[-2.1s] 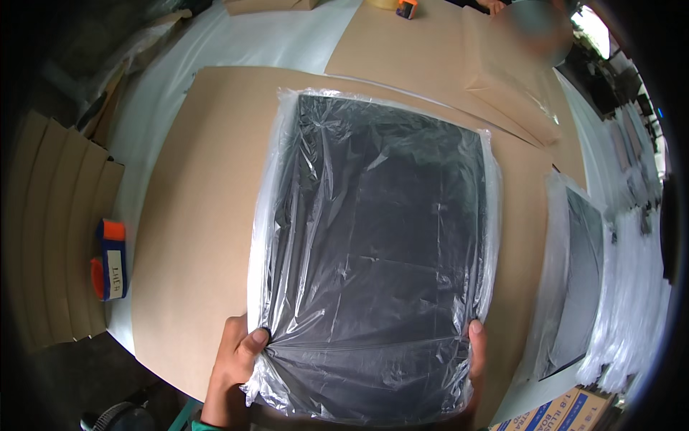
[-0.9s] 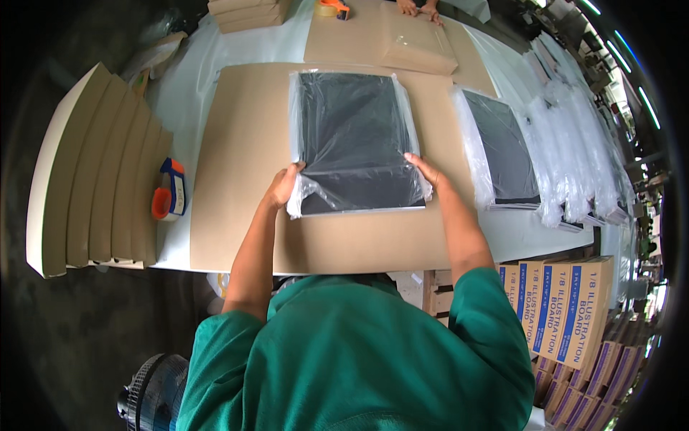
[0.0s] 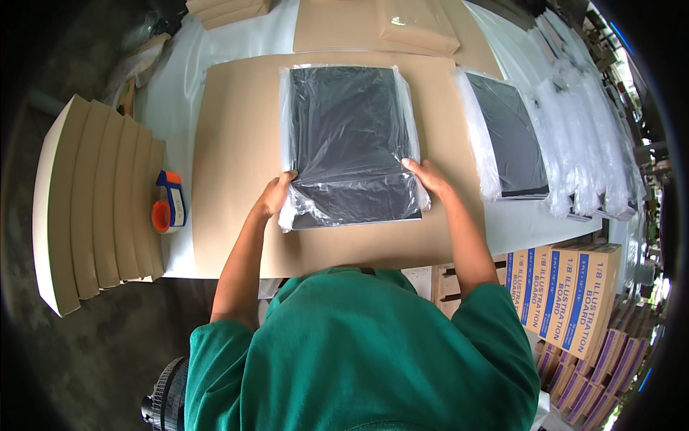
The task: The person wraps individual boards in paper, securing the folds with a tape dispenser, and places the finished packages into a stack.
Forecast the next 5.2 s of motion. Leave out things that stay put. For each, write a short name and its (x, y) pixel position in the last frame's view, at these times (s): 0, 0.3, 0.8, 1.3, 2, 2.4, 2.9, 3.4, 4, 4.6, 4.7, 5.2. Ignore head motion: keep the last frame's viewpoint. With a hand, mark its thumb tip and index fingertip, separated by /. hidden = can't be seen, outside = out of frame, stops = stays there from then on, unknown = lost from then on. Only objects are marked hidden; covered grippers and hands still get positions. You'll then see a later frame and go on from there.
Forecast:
brown wrapping paper sheet: (334, 246) (334, 246) (252, 202) (319, 246) (325, 253) (360, 251) (364, 238) (409, 225) (380, 118) (346, 116) (345, 110) (349, 93)
left hand: (290, 171)/(294, 174) (269, 165)/(265, 186) (195, 204)/(188, 198) (203, 238)/(200, 238) (174, 217)/(190, 213) (180, 235)/(186, 236) (188, 175)/(187, 184) (256, 145)/(259, 139) (380, 155)/(368, 152) (305, 112)/(293, 94) (304, 115)/(295, 95) (322, 123)/(320, 98)
right hand: (404, 161)/(409, 179) (439, 149)/(435, 159) (480, 217)/(487, 215) (479, 245)/(488, 244) (358, 259)/(336, 259) (504, 252)/(482, 223) (471, 164)/(466, 163) (431, 111)/(428, 118) (417, 109)/(405, 108) (383, 117)/(379, 118) (374, 112)/(370, 120) (358, 117)/(351, 123)

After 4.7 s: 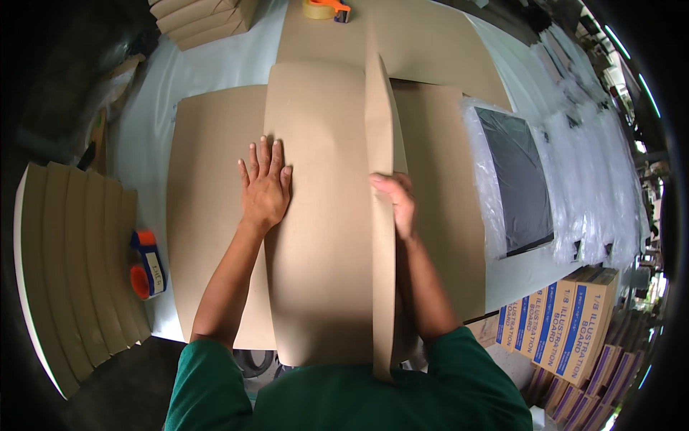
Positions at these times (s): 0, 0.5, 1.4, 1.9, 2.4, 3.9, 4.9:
brown wrapping paper sheet: (336, 210) (335, 193) (339, 210) (337, 212) (330, 212) (334, 207) (337, 211)
blue and orange tape dispenser: (148, 265) (148, 265) (148, 265) (148, 265) (148, 265) (259, 126) (297, 289)
left hand: (287, 169)/(276, 142) (309, 181)/(305, 149) (276, 240)/(266, 226) (271, 110)/(259, 107) (322, 158)/(321, 131) (272, 120)/(237, 92) (336, 286)/(303, 282)
right hand: (373, 181)/(368, 189) (352, 185)/(344, 187) (329, 192)/(338, 192) (331, 193)/(340, 194) (386, 161)/(367, 158) (326, 200)/(330, 128) (325, 206)/(306, 138)

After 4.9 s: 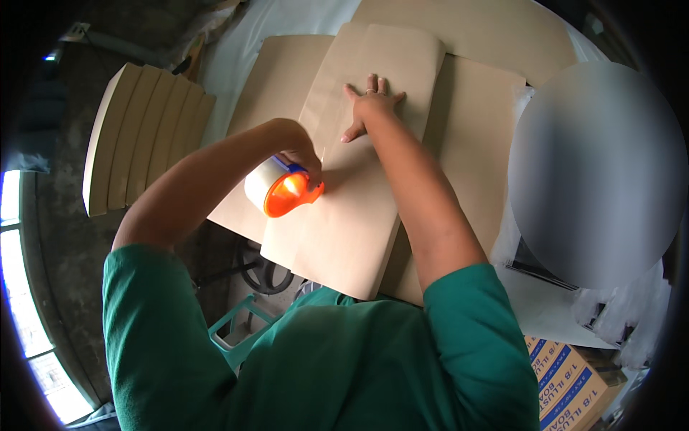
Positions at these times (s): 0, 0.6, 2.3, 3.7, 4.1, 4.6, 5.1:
brown wrapping paper sheet: (361, 151) (354, 154) (364, 143) (354, 170) (355, 171) (355, 190) (358, 174)
blue and orange tape dispenser: (283, 186) (237, 135) (235, 150) stops
left hand: (312, 196)/(296, 188) (244, 152)/(237, 112) (301, 200)/(288, 160) (282, 271)/(286, 271) (325, 208)/(333, 183) (336, 234)/(349, 199) (326, 230)/(337, 196)
right hand: (348, 142)/(351, 84) (325, 114)/(344, 79) (389, 230)/(415, 188) (336, 271)/(338, 276) (339, 262)/(345, 271) (325, 278)/(327, 280) (342, 233)/(379, 194)

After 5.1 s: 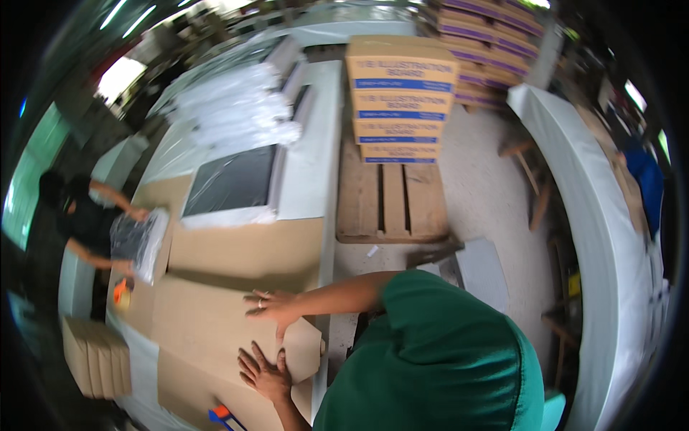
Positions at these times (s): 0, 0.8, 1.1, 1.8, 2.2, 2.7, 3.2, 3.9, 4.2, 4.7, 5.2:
brown wrapping paper sheet: (231, 329) (211, 328) (212, 324) (220, 328) (216, 323) (225, 317) (216, 317) (219, 324) (218, 318) (209, 318) (219, 310)
blue and orange tape dispenser: (226, 419) (226, 419) (226, 419) (226, 419) (226, 419) (226, 419) (226, 419) (223, 422) (220, 424) (238, 273) (212, 339)
left hand: (282, 353)/(252, 345) (279, 355)/(256, 350) (276, 354)/(256, 349) (266, 310)/(247, 290) (271, 310)/(246, 290) (296, 330)/(269, 331) (274, 307)/(274, 320) (236, 427)/outside outside/(210, 430) (242, 264)/(232, 256) (203, 354)/(223, 338)
right hand: (286, 341)/(248, 316) (277, 299)/(244, 299) (273, 299)/(243, 289) (319, 319)/(296, 291) (293, 321)/(313, 324) (260, 297)/(278, 304) (282, 300)/(271, 288) (276, 313)/(259, 296) (272, 316)/(252, 300) (272, 322)/(262, 299) (273, 322)/(264, 297)

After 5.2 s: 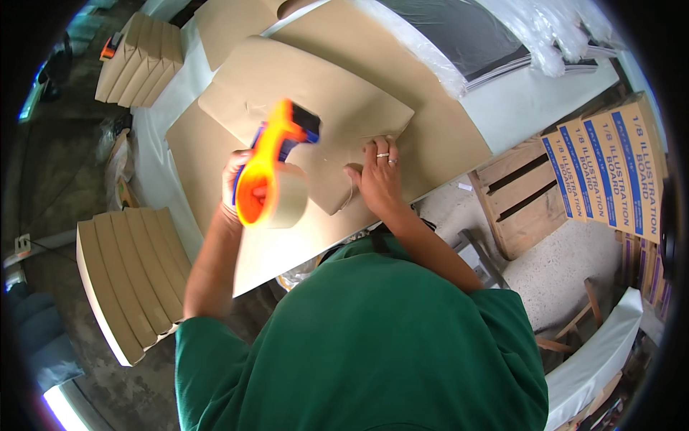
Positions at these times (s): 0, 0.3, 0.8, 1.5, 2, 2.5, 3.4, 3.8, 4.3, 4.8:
brown wrapping paper sheet: (312, 108) (323, 112) (307, 108) (301, 98) (308, 105) (320, 104) (307, 108) (308, 108) (312, 110) (315, 110)
blue and orange tape dispenser: (272, 167) (273, 171) (343, 140) (349, 148) (355, 142) (358, 141) (363, 136) (347, 155) (343, 155) (339, 158)
left hand: (246, 154)/(287, 154) (243, 157)/(290, 162) (346, 156)/(319, 107) (348, 179)/(327, 130) (349, 174)/(334, 121) (345, 167)/(335, 118) (358, 158)/(350, 108) (339, 173)/(339, 132) (339, 165)/(336, 125) (339, 157)/(339, 121)
right hand: (349, 171)/(368, 145) (353, 169)/(368, 147) (371, 157)/(370, 150) (356, 141)/(347, 145) (361, 140)/(355, 144) (373, 118)/(363, 126) (372, 121)/(367, 114) (369, 113)/(375, 101) (356, 159)/(386, 135) (361, 152)/(382, 129)

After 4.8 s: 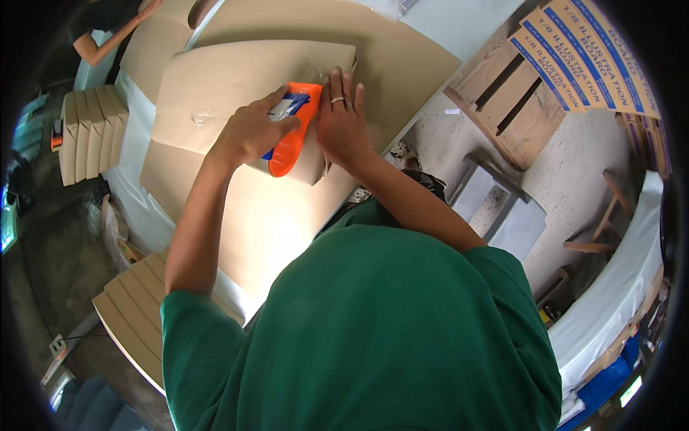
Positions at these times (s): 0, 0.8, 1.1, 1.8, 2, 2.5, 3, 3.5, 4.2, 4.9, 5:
brown wrapping paper sheet: (253, 92) (253, 109) (266, 116) (252, 100) (252, 106) (245, 100) (251, 96) (249, 102) (207, 102) (157, 122) (156, 116)
blue and orange tape dispenser: (290, 124) (252, 240) (256, 89) (270, 171) (262, 210) (266, 244) (204, 237) (198, 247) (183, 271) stops
left hand: (293, 124)/(281, 90) (255, 235)/(255, 194) (271, 49)/(249, 21) (289, 152)/(284, 120) (272, 210)/(266, 172) (295, 253)/(288, 247) (223, 239)/(193, 236) (228, 179)/(227, 165) (189, 195)/(206, 166) (159, 243)/(153, 201) (157, 246)/(153, 208)
right hand: (320, 111)/(330, 79) (322, 108)/(319, 74) (325, 105)/(331, 84) (324, 107)/(328, 84) (327, 112)/(318, 84) (310, 127)/(295, 114) (312, 69)/(312, 44) (304, 49)/(306, 50) (296, 99)/(309, 64) (290, 110)/(283, 14) (282, 111)/(287, 16)

